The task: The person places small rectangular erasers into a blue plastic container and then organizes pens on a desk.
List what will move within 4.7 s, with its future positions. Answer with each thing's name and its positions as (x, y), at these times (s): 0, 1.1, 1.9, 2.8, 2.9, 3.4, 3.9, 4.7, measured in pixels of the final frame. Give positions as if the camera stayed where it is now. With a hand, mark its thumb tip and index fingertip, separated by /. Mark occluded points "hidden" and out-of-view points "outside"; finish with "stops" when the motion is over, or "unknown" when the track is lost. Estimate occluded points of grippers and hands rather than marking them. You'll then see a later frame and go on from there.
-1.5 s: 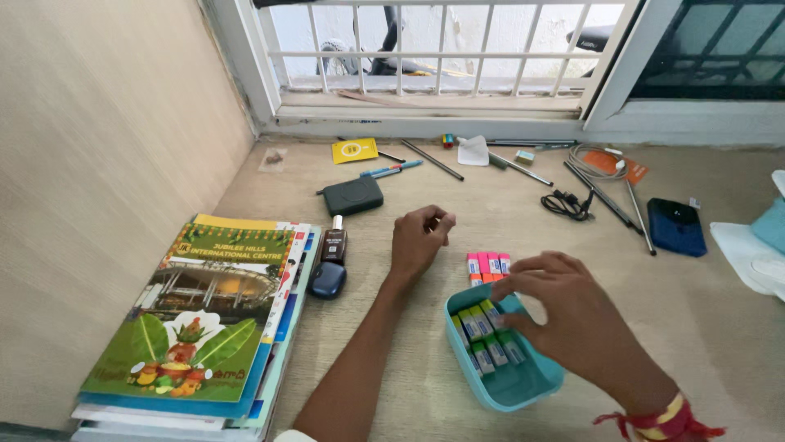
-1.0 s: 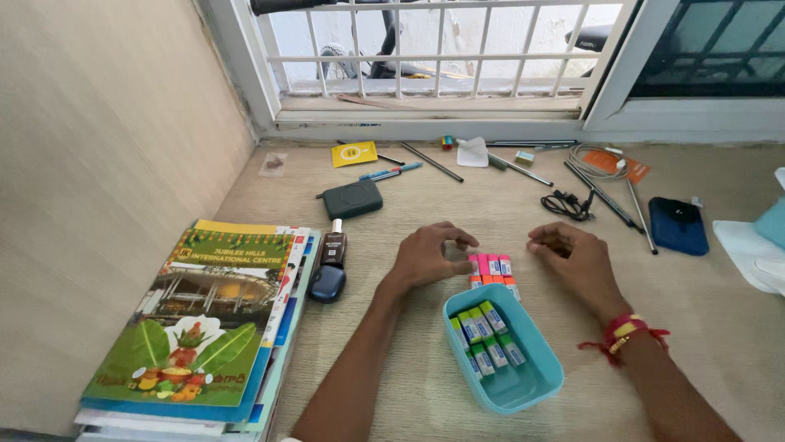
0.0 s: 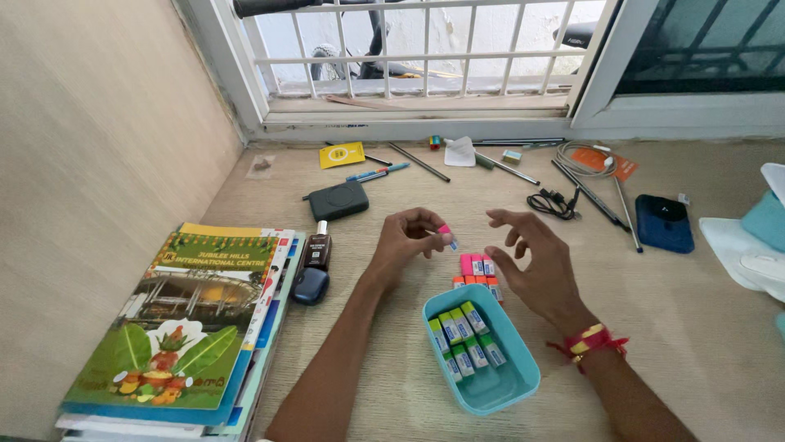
pink eraser in sleeve: (448, 237) (491, 230) (486, 238) (453, 370) (452, 369) stops
pink eraser in sleeve: (488, 265) (488, 265) (488, 265) (488, 265) (488, 265) (488, 265) (484, 263) (497, 234)
left hand: (449, 240)/(443, 229) (427, 221)/(422, 227) (428, 223)/(423, 227) stops
right hand: (486, 251)/(490, 212) (477, 251)/(488, 217) (473, 256)/(491, 222) (475, 386)/(439, 338) (479, 378)/(438, 327) (469, 341)/(462, 308) (481, 263)/(474, 246) (503, 247)/(496, 223)

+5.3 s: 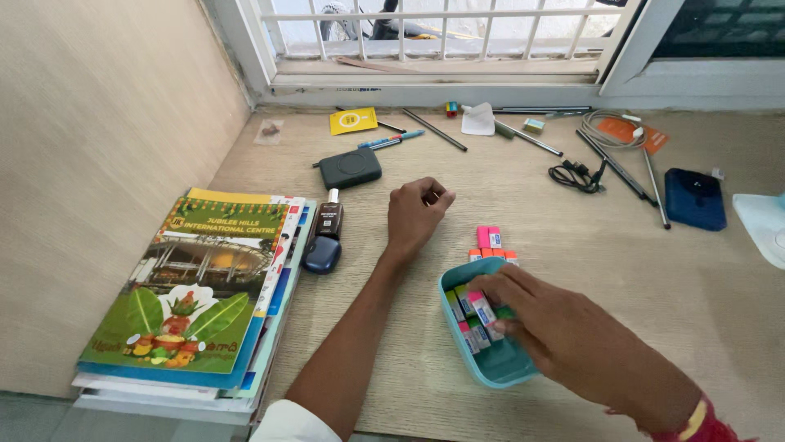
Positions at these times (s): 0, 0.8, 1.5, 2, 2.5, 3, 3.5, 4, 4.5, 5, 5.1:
pink eraser in sleeve: (483, 312) (479, 331) stops
pink eraser in sleeve: (495, 237) (495, 237) (495, 237) (495, 224) (510, 203) (506, 313) (494, 326) stops
right hand: (499, 328)/(477, 290) (495, 359)/(468, 307) (497, 234)/(494, 212) (495, 234)/(492, 214) (515, 222)/(508, 192) (515, 329)/(494, 293) (500, 345)/(484, 305) (507, 329)/(492, 295) (497, 241)/(463, 216) (483, 241)/(467, 216) (479, 241)/(469, 218)

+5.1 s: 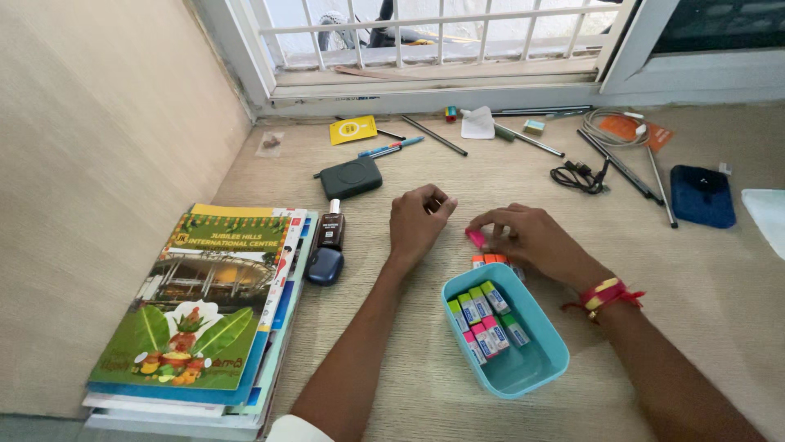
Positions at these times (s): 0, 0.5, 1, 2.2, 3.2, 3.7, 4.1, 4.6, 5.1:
pink eraser: (476, 238) (480, 237) (511, 317) (508, 329) stops
orange eraser in sleeve: (518, 269) (518, 269) (518, 269) (515, 264) (548, 199) (531, 211) (467, 301) (458, 312) (456, 313)
right hand: (483, 249)/(472, 227) (485, 245)/(478, 221) (521, 338)/(496, 299) (513, 300)/(502, 255) (537, 216)/(557, 187) (518, 227)/(539, 195) (467, 331)/(464, 275) (465, 331)/(445, 294) (486, 256)/(476, 233)

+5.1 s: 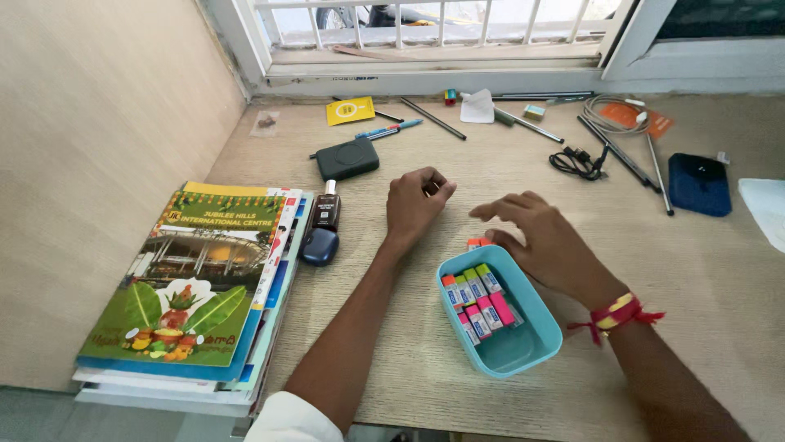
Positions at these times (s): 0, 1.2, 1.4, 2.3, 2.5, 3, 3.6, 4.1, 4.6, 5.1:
orange eraser in sleeve: (472, 243) (478, 237) (478, 234) (469, 244) (469, 244) (502, 225) (530, 210) (527, 204) (464, 286) (460, 292)
right hand: (482, 238)/(472, 216) (482, 253)/(476, 222) (473, 252)/(474, 216) (494, 238)/(486, 213) (483, 245)/(469, 217) (465, 261)/(454, 250) (522, 220)/(537, 198) (524, 221)/(515, 193) (471, 312)/(454, 269) (465, 317)/(450, 287)

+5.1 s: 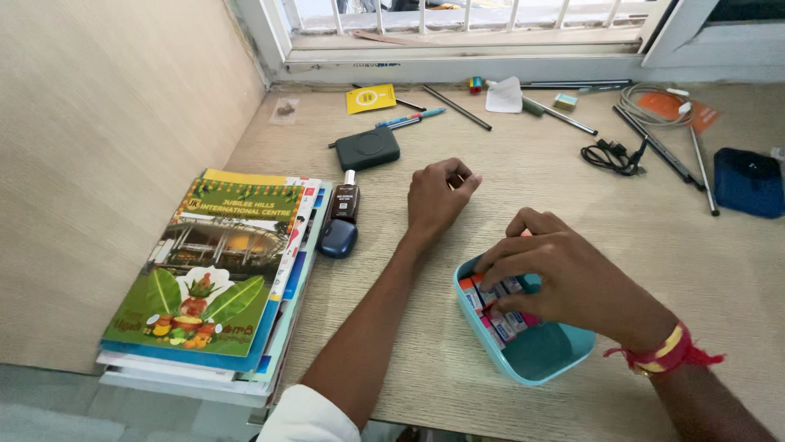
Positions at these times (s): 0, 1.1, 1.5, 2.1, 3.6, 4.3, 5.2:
orange eraser in sleeve: hidden (523, 209) (518, 251) (503, 288) (530, 268) stops
orange eraser in sleeve: (534, 242) (534, 242) (534, 242) hidden (534, 242) (511, 274) (546, 256)
right hand: (490, 316)/(475, 284) (525, 222)/(529, 206) (526, 276)/(527, 248) (507, 312)/(504, 283) (539, 267)/(532, 228) (522, 303)/(505, 269) (541, 207)/(540, 199)

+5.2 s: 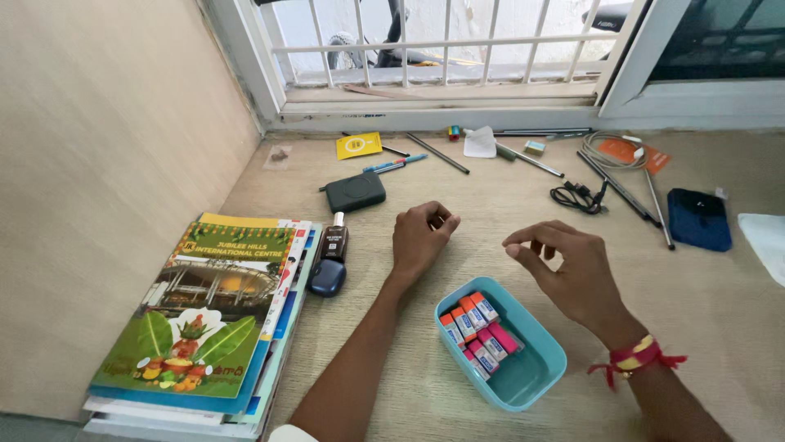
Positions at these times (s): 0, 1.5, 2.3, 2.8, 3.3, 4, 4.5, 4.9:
small blue plastic container: (500, 343) (495, 307) (501, 317) (516, 324) (510, 331) (505, 339) (509, 348) (507, 346)
white plastic container lid: hidden outside outside outside outside (511, 345) (510, 330) (509, 324)
left hand: (456, 220)/(450, 222) (468, 245)/(473, 237) (468, 272)/(464, 252) (478, 272)/(478, 255) (440, 264)/(471, 249) (475, 269)/(472, 248) stops
right hand: (510, 250)/(509, 242) (540, 235)/(531, 239) outside outside (583, 371)/(554, 330) (488, 265)/(485, 254) (492, 256)/(492, 251) (492, 249)/(494, 248)

